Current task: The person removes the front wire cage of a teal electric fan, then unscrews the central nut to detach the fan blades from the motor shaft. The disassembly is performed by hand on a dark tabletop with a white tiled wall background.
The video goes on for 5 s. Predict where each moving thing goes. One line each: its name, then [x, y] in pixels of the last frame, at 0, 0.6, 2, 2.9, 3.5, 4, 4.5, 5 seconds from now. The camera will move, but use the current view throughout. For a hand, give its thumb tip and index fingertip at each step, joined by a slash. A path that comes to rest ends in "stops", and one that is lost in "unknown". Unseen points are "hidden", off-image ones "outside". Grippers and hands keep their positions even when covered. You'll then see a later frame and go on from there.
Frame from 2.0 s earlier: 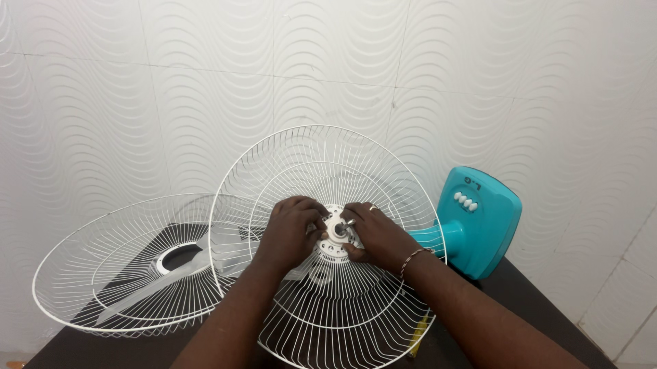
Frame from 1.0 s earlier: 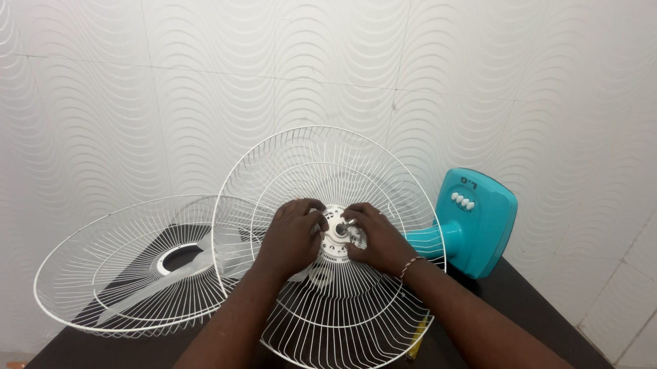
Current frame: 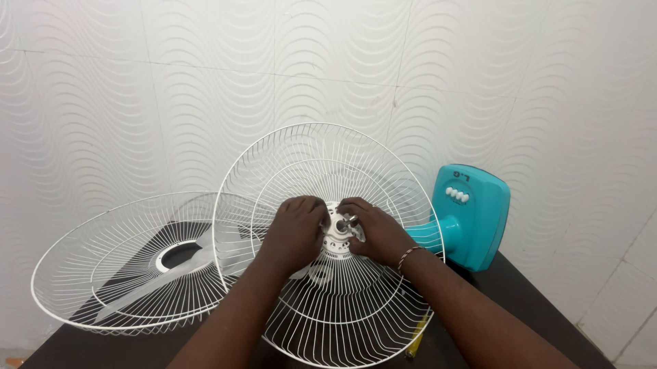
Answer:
left hand: [321, 230]/[325, 221] [332, 237]/[341, 210] [333, 235]/[342, 211] [328, 233]/[337, 210] [323, 227]/[327, 213] [322, 227]/[323, 222] [318, 228]/[320, 231] [326, 229]/[332, 213]
right hand: [351, 245]/[340, 212] [326, 245]/[366, 227] [329, 235]/[357, 230] [324, 241]/[352, 230] [339, 249]/[347, 217] [343, 243]/[347, 226] [332, 248]/[341, 217] [321, 235]/[340, 215]

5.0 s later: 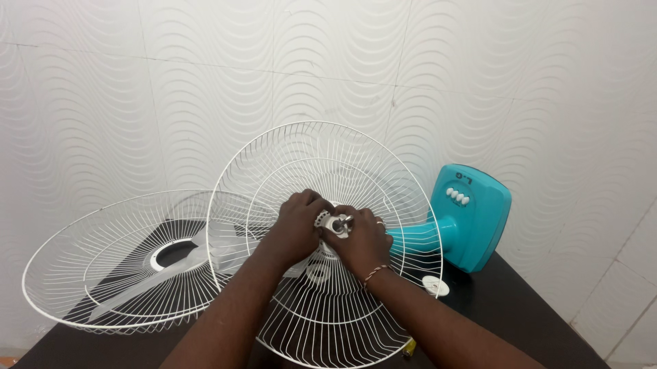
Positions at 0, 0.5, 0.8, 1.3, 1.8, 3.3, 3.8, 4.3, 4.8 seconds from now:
left hand: [324, 228]/[330, 213] [323, 236]/[334, 212] [325, 239]/[334, 210] [320, 234]/[325, 213] [326, 240]/[327, 215] [324, 237]/[336, 214] [329, 241]/[338, 214] [329, 234]/[331, 213] [315, 231]/[320, 218]
right hand: [318, 234]/[338, 215] [322, 236]/[341, 209] [323, 238]/[339, 209] [327, 243]/[330, 209] [330, 245]/[357, 215] [328, 244]/[353, 225] [323, 244]/[352, 225] [329, 245]/[353, 222] [342, 245]/[343, 223]

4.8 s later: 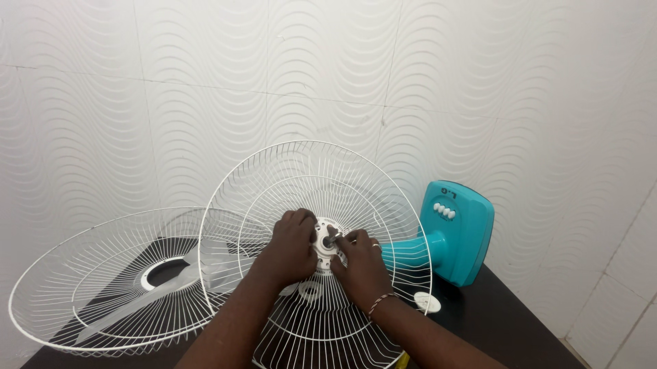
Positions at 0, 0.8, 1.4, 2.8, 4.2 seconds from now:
left hand: [307, 249]/[312, 236] [319, 258]/[324, 226] [317, 264]/[325, 223] [314, 258]/[311, 240] [317, 255]/[326, 228]
right hand: [334, 263]/[335, 241] [330, 260]/[346, 245] [320, 266]/[345, 239] [335, 256]/[334, 241] [318, 254]/[343, 245]

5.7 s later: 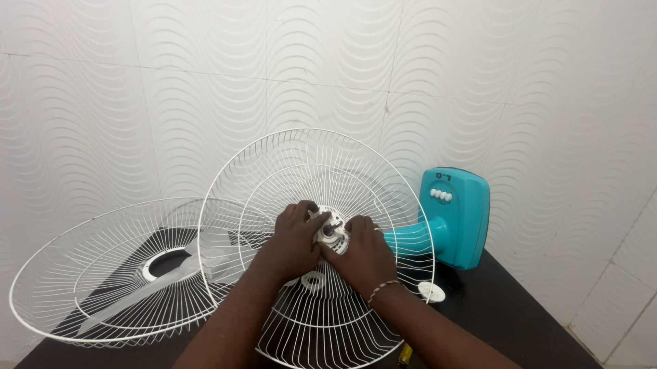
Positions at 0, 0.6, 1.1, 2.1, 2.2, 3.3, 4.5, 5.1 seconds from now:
left hand: [319, 247]/[327, 215] [320, 247]/[319, 219] [313, 242]/[311, 233] [317, 245]/[329, 215] [318, 247]/[328, 216] [321, 247]/[318, 218] [319, 244]/[324, 217] [310, 237]/[311, 236]
right hand: [321, 251]/[351, 230] [322, 248]/[344, 233] [340, 243]/[336, 229] [342, 238]/[345, 234] [342, 238]/[347, 234] [329, 249]/[345, 229] [321, 252]/[349, 235] [341, 242]/[340, 226]

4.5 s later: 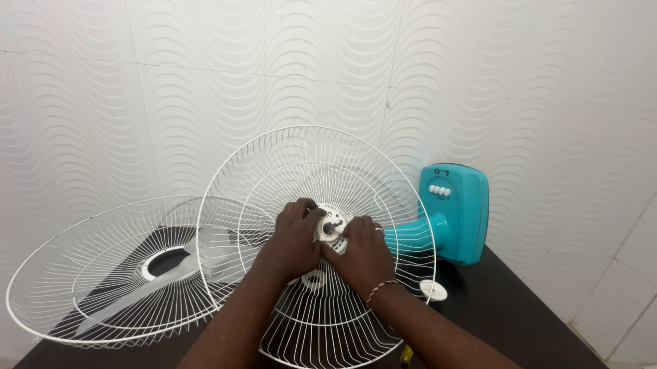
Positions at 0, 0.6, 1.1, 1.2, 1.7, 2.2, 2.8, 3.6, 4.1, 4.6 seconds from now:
left hand: [319, 241]/[324, 214] [309, 234]/[311, 233] [314, 232]/[326, 211] [315, 230]/[325, 212] [317, 233]/[328, 212] [314, 236]/[326, 212] [309, 231]/[311, 232] [319, 236]/[327, 212] [308, 230]/[312, 229] [318, 238]/[327, 211]
right hand: [321, 249]/[349, 232] [341, 239]/[340, 223] [319, 254]/[349, 224] [318, 249]/[348, 227] [319, 242]/[347, 229] [315, 241]/[351, 237] [341, 239]/[340, 222] [316, 246]/[348, 238] [338, 244]/[340, 222] [321, 246]/[349, 235]

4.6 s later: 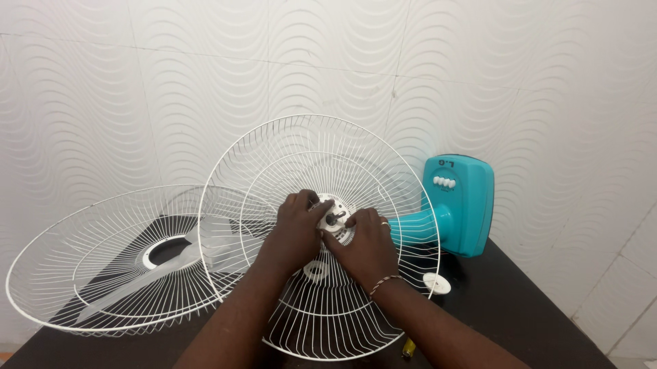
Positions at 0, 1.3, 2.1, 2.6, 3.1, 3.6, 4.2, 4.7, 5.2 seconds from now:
left hand: [321, 230]/[331, 202] [310, 227]/[314, 215] [313, 224]/[316, 219] [321, 234]/[332, 205] [320, 237]/[320, 209] [321, 233]/[314, 219] [317, 235]/[321, 218] [324, 238]/[320, 207] [331, 234]/[315, 229]
right hand: [324, 237]/[353, 227] [340, 237]/[343, 215] [323, 236]/[348, 222] [344, 229]/[349, 220] [349, 220]/[357, 220] [335, 233]/[348, 217] [344, 231]/[348, 220] [346, 221]/[354, 219] [342, 240]/[350, 223]

